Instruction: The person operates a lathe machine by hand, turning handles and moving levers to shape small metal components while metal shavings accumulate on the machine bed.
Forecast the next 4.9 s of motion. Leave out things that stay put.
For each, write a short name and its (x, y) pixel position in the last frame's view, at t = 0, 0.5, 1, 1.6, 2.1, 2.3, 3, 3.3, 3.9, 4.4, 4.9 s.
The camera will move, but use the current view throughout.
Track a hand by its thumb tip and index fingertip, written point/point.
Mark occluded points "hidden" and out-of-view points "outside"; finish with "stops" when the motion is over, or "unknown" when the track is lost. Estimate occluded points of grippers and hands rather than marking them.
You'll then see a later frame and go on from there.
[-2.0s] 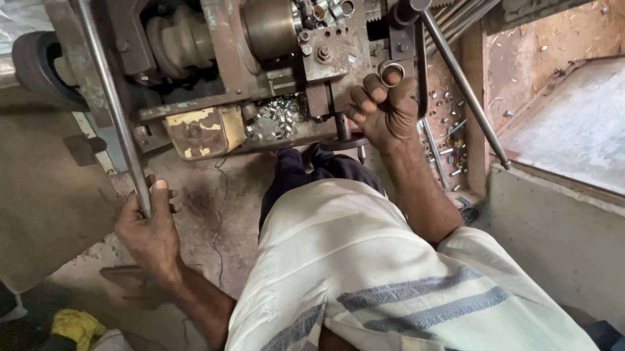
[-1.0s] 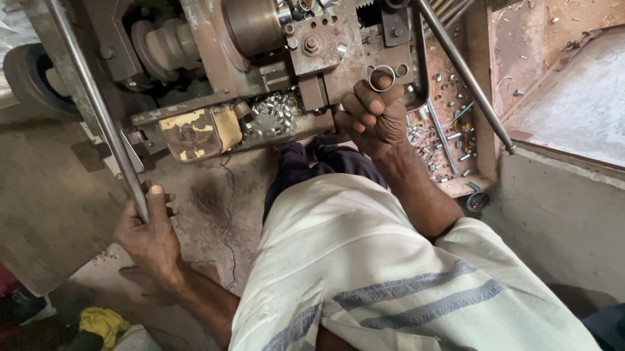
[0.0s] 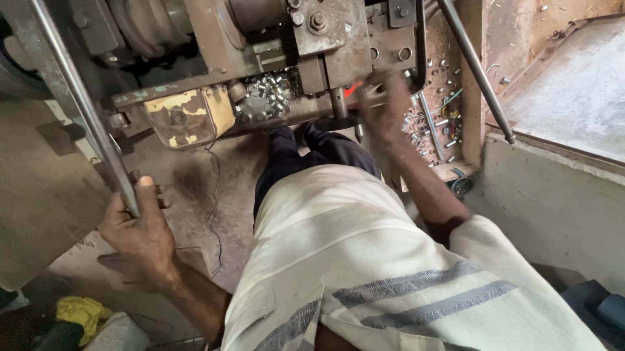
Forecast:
long steel lever: (86, 107) (84, 105) (88, 106) (112, 106) (107, 97) (103, 98) (92, 100) (92, 94) (97, 91) (101, 98) (105, 102)
left hand: (145, 181)/(144, 180) (144, 178)/(140, 175) (145, 178)/(148, 181) (156, 174)/(151, 172) (153, 172)/(143, 168) (149, 170)/(141, 170) (143, 173)/(137, 175) (146, 177)/(142, 175) stops
right hand: (363, 86)/(369, 84) (394, 52)/(382, 46) (383, 53)/(378, 47) (384, 27)/(392, 9) (380, 31)/outside outside outside outside outside outside outside

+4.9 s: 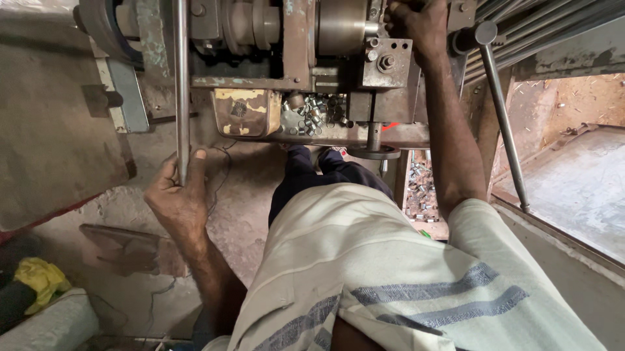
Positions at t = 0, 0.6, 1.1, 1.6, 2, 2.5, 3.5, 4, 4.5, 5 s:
long steel lever: (182, 76) (176, 78) (174, 79) (169, 82) (163, 87) (155, 90) (123, 79) (114, 88) (138, 110) (138, 110)
left hand: (198, 153)/(193, 152) (197, 153)/(190, 152) (197, 153)/(191, 152) (193, 153)/(188, 151) (193, 151)/(186, 149) (170, 155)/(172, 152) (232, 170)/(207, 143) (236, 183)/(213, 137) (14, 282)/outside (41, 268)/(49, 204)
right hand: (395, 4)/(393, 5) (383, 23)/(381, 24) (383, 2)/(379, 1) outside outside (413, 145)/(418, 153) (363, 193)/(370, 194) (369, 180)/(375, 181) (373, 150)/(378, 150) (366, 144)/(368, 143)

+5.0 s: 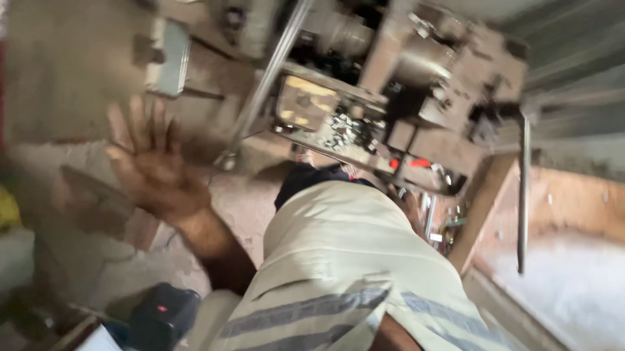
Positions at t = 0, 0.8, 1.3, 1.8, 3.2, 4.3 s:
long steel lever: (271, 73) (254, 48) (274, 26) (265, 17) stops
lathe handwheel: (398, 182) (404, 184) (437, 177) (419, 187) (407, 194) (413, 184)
left hand: (93, 161)/(118, 109) (112, 124)/(137, 126) (100, 103)/(122, 101) (77, 95)/(109, 99) (80, 83)/(113, 99) (82, 85)/(109, 93)
right hand: (387, 183)/(388, 183) (369, 189)/(370, 182) (389, 178)/(388, 168) (362, 192)/(358, 192) (393, 216)/(389, 214) (428, 220)/(396, 223)

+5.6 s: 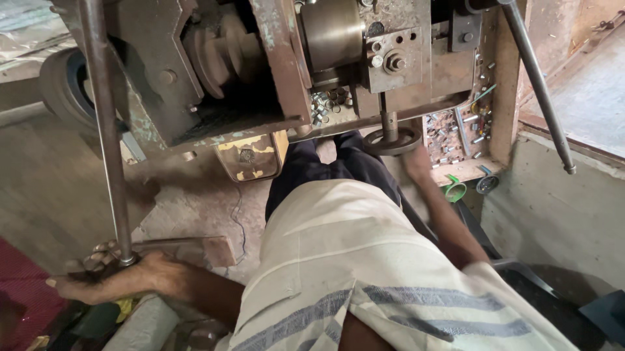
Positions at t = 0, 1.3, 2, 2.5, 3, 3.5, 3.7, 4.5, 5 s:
left hand: (54, 285)/(75, 263) (51, 285)/(74, 263) (58, 289)/(78, 265) (57, 290)/(82, 268) (66, 288)/(88, 268) (53, 290)/(72, 266) (54, 289)/(72, 265) (59, 291)/(73, 267) (59, 288)/(79, 266)
right hand: (397, 141)/(392, 143) (378, 157)/(374, 163) (438, 135)/(414, 159) (393, 148)/(387, 159) (386, 158)/(380, 162) (376, 158)/(371, 162) (401, 149)/(394, 145) (441, 135)/(412, 141) (384, 151)/(380, 156)

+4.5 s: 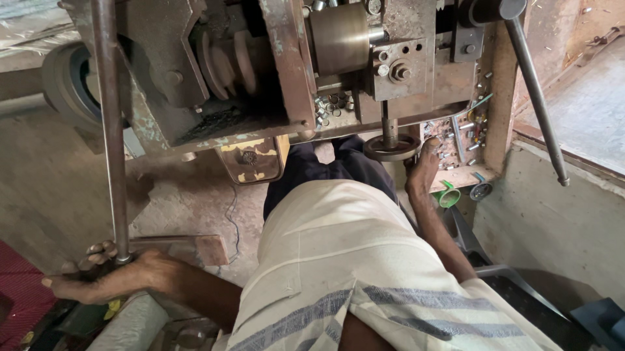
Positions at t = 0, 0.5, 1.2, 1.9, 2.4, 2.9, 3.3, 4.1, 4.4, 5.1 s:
left hand: (51, 286)/(66, 261) (51, 282)/(72, 261) (124, 277)/(73, 272) (47, 284)/(67, 262) (46, 287)/(74, 265) (51, 285)/(72, 263) (55, 281)/(59, 259) (47, 284)/(60, 262) stops
right hand: (438, 142)/(409, 146) (382, 155)/(377, 160) (392, 148)/(391, 148) (388, 155)/(382, 169) (440, 141)/(413, 146) (388, 151)/(376, 163) (390, 168)/(383, 169) (385, 150)/(384, 146) (422, 143)/(402, 157) (439, 137)/(411, 151)

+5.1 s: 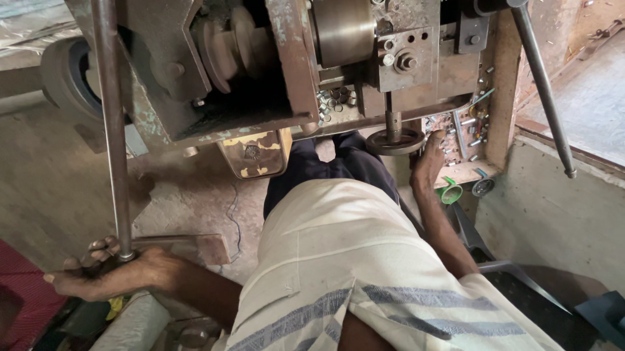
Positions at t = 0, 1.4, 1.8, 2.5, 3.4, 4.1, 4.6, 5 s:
left hand: (51, 281)/(78, 259) (53, 281)/(60, 263) (52, 278)/(73, 256) (51, 277)/(79, 259) (49, 278)/(69, 256) stops
right hand: (442, 134)/(414, 148) (379, 150)/(377, 148) (441, 137)/(414, 139) (382, 150)/(375, 162) (384, 159)/(375, 161) (436, 138)/(409, 140) (438, 136)/(413, 156) (393, 142)/(388, 143)

